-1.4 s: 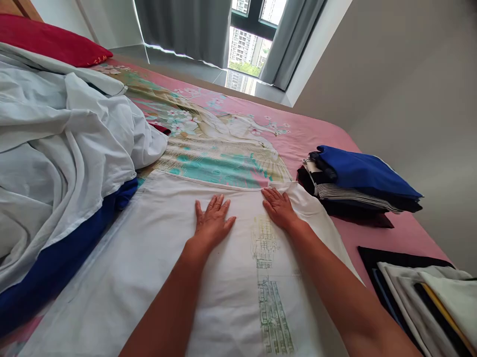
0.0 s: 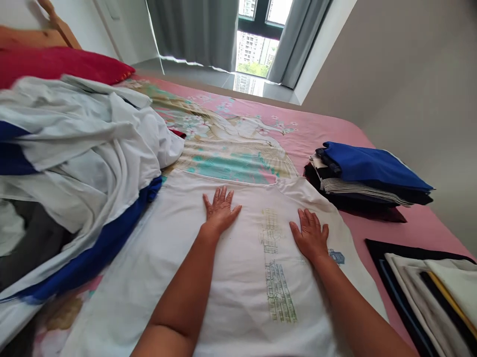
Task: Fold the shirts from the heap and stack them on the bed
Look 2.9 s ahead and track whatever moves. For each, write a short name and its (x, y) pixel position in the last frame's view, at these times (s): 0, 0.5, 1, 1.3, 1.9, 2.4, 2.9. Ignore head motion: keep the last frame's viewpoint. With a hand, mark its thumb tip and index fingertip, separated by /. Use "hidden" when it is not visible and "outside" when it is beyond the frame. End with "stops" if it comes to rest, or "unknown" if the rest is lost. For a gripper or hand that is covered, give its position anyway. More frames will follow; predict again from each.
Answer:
white printed T-shirt: (238, 250) (235, 247) (234, 249) (232, 246) (233, 249) (237, 256) (234, 258)
left hand: (240, 206)/(232, 192) (203, 179)/(193, 168) (168, 224)/(161, 209) (205, 266)/(199, 240) (140, 339)/(144, 290) (232, 352)/(229, 307) outside/(82, 349)
right hand: (293, 222)/(299, 211) (293, 223)/(299, 211) (294, 223)/(300, 213) (295, 222)/(301, 212) (349, 309)/(355, 284) (288, 339)/(290, 299) outside

